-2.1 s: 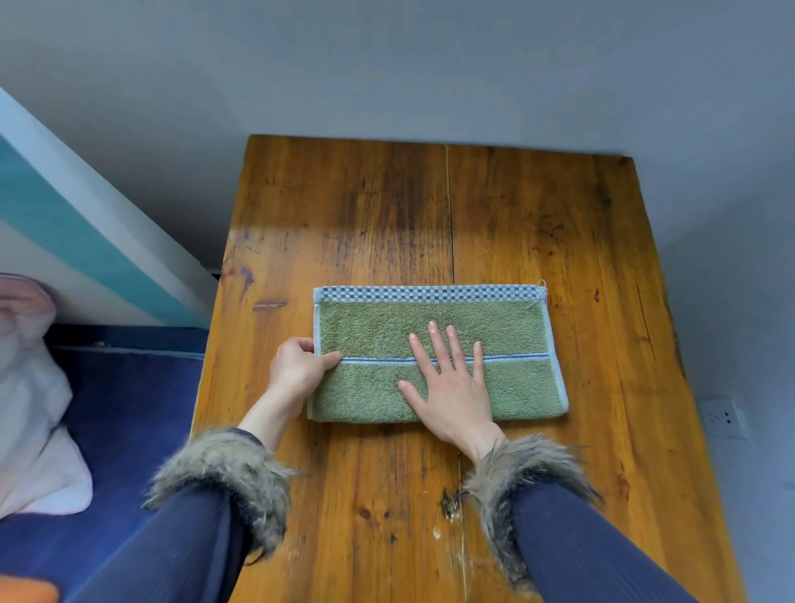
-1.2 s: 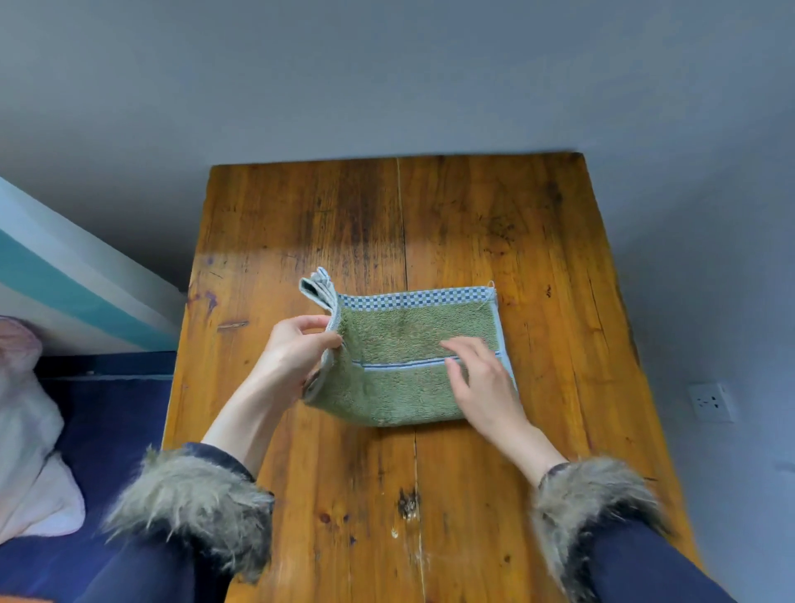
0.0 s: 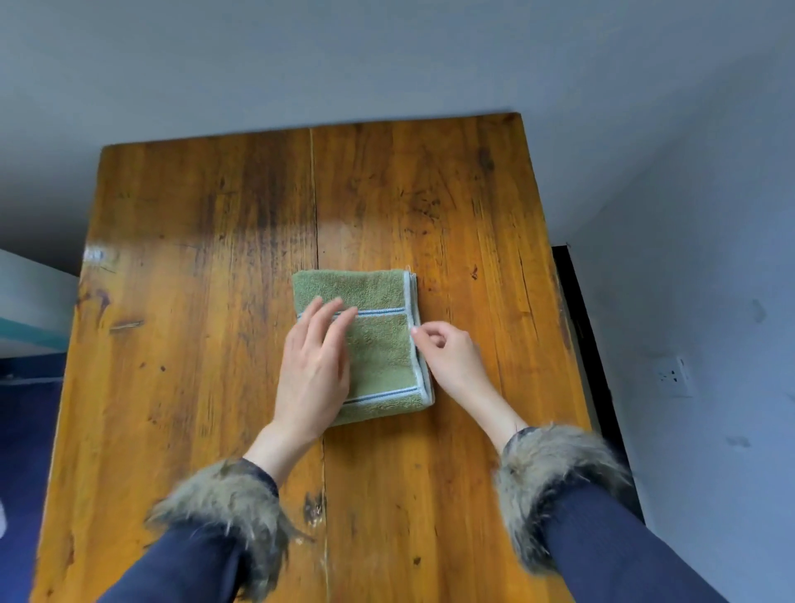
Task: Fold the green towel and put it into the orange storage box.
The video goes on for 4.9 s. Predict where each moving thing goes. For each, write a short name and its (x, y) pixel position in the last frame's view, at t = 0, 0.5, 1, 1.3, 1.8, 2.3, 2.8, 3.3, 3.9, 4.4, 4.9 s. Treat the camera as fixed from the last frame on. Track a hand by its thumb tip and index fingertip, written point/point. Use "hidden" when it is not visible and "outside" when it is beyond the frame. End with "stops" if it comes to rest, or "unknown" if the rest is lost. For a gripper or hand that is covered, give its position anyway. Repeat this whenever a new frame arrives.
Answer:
green striped towel: (365, 346) (361, 344) (362, 344) (363, 345) (359, 345) (363, 347) (325, 367) outside hidden outside outside
left hand: (335, 344)/(345, 308) (364, 338)/(346, 296) (355, 333)/(348, 300) (357, 319)/(343, 283) (304, 337)/(284, 306) (321, 343)/(304, 317) (269, 366)/(256, 333) outside unknown
right hand: (412, 324)/(412, 326) (408, 310)/(402, 287) (389, 358)/(394, 314) (382, 310)/(390, 268) (409, 323)/(427, 309) (395, 320)/(404, 339) (368, 337)/(370, 324) outside unknown

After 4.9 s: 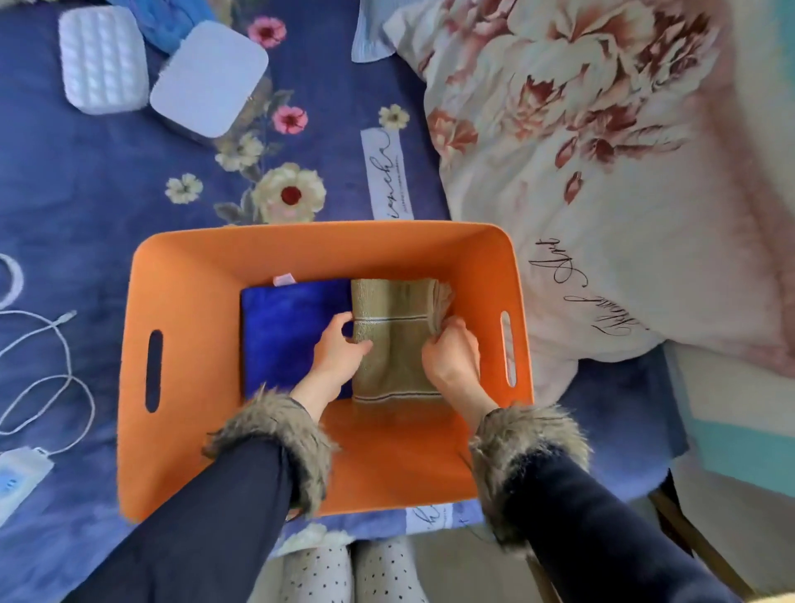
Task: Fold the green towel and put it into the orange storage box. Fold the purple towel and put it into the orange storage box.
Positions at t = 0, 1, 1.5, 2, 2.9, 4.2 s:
green striped towel: (397, 341) (399, 336) (399, 336) (414, 341) stops
left hand: (371, 342)/(355, 315) (386, 389)/(382, 307) (388, 365)/(385, 290) (407, 372)/(404, 278) unknown
right hand: (438, 339)/(446, 324) (422, 345)/(417, 301) (419, 369)/(414, 299) (484, 365)/(526, 293) unknown

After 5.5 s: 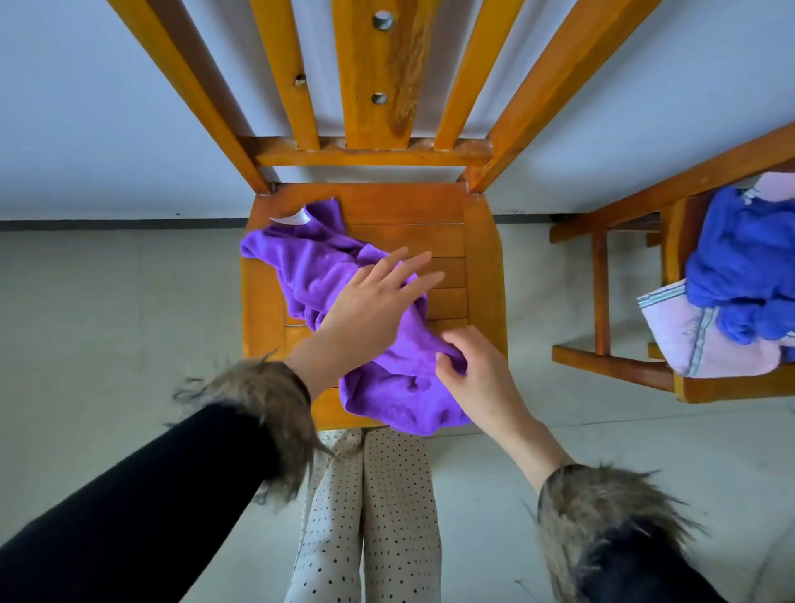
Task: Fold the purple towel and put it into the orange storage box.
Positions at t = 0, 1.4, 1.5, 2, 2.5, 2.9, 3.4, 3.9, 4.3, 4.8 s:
purple towel: (360, 317) (241, 491) outside hidden hidden hidden hidden hidden hidden hidden
left hand: (389, 300)/(436, 266) (39, 488)/(18, 499) unknown
right hand: (442, 352)/(439, 344) (371, 399)/(338, 380) (187, 462)/(138, 441) unknown

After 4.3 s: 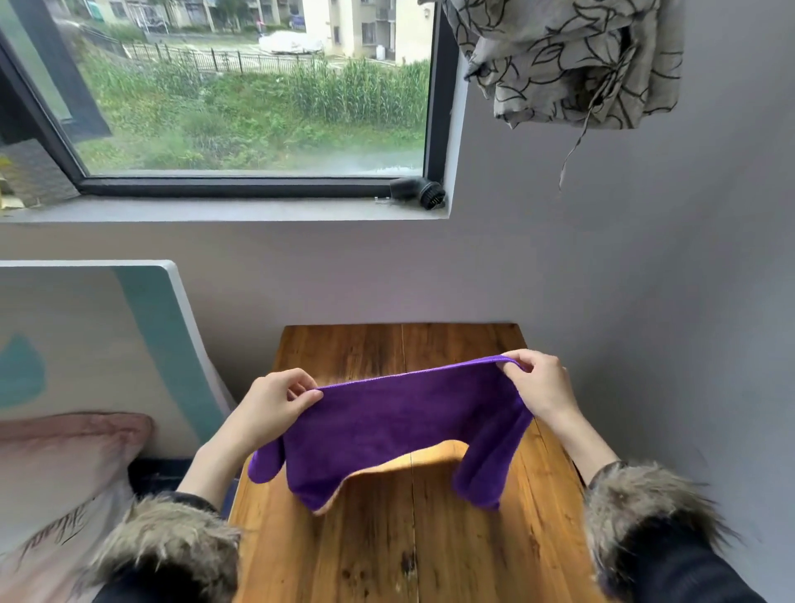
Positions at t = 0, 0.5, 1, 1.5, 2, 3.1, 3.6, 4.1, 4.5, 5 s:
purple towel: (395, 420) (415, 455) (417, 443) (415, 455) (392, 451) (387, 445) (387, 449) (377, 442) stops
left hand: (321, 392)/(319, 398) (335, 386)/(331, 391) (348, 371)/(352, 364) (294, 442)/(295, 423) (267, 435)/(266, 432) (282, 407)/(282, 393) (294, 443)/(296, 422) (256, 473)/(250, 473) (232, 458)/(240, 461) (261, 505)/(235, 507)
right hand: (501, 361)/(495, 361) (493, 371)/(508, 382) (473, 360)/(472, 358) (366, 436)/(372, 412) (365, 439)/(374, 419) (365, 438)/(375, 416) (364, 437)/(374, 416) (304, 487)/(311, 454) stops

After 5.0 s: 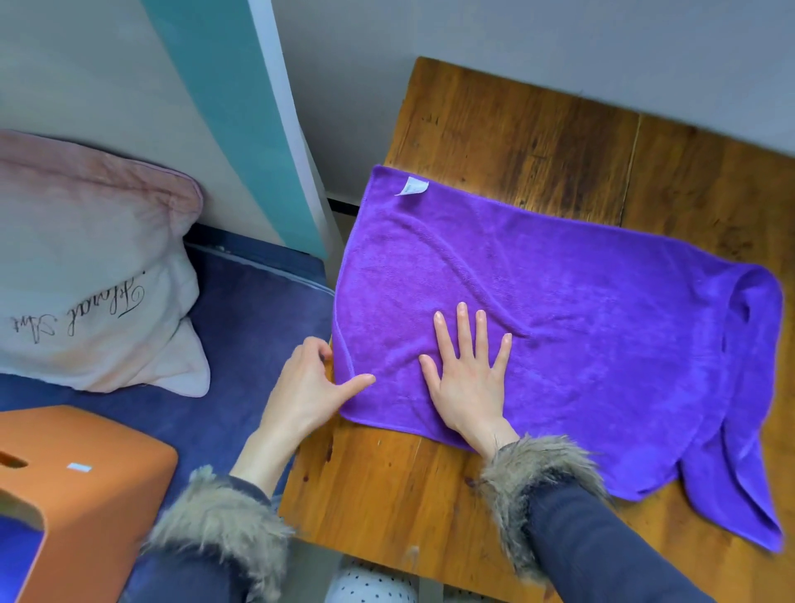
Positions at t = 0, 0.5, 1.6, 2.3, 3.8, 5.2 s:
purple towel: (556, 342) (554, 343) (582, 354) (613, 371) (666, 378) (623, 371)
left hand: (370, 374)/(332, 359) (290, 375)/(291, 364) (627, 453)/(647, 399) (701, 471)/(726, 413) (781, 517)/(789, 498) (723, 429)/(733, 443)
right hand: (424, 357)/(442, 314) (428, 353)/(441, 310) (780, 453)/(775, 441) outside outside outside/(778, 300)

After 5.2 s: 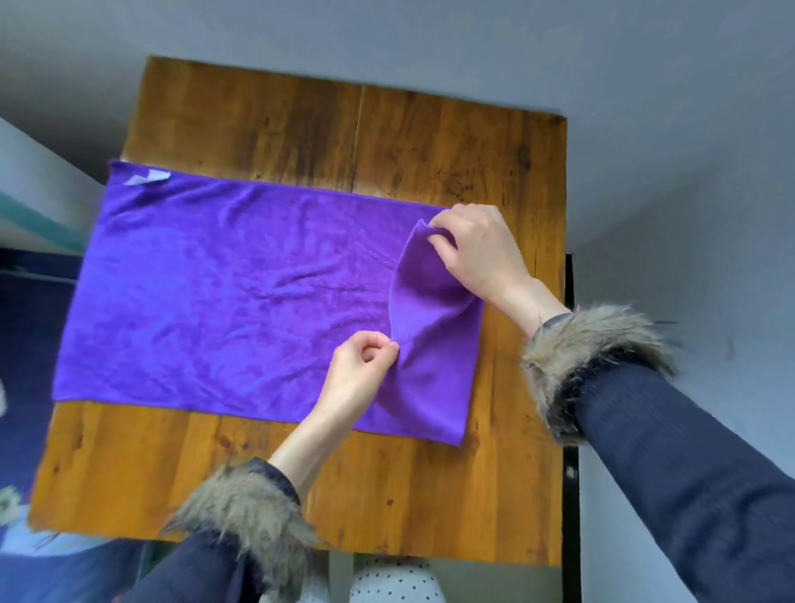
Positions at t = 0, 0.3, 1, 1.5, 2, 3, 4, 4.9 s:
purple towel: (286, 305) (211, 311) (206, 299) (233, 302) (310, 381) (300, 363) (320, 365) (189, 176)
left hand: (395, 343)/(395, 353) (212, 331)/(208, 337) (124, 353)/(97, 327) (137, 329)/(125, 298) (232, 312)/(253, 279) (158, 250)/(167, 253) (212, 254)/(206, 254) outside
right hand: (434, 226)/(433, 223) (272, 192)/(280, 192) (221, 237)/(231, 198) (279, 269)/(298, 226) (377, 382)/(412, 374) (441, 245)/(436, 241) (413, 249)/(410, 253) (529, 57)/(524, 26)

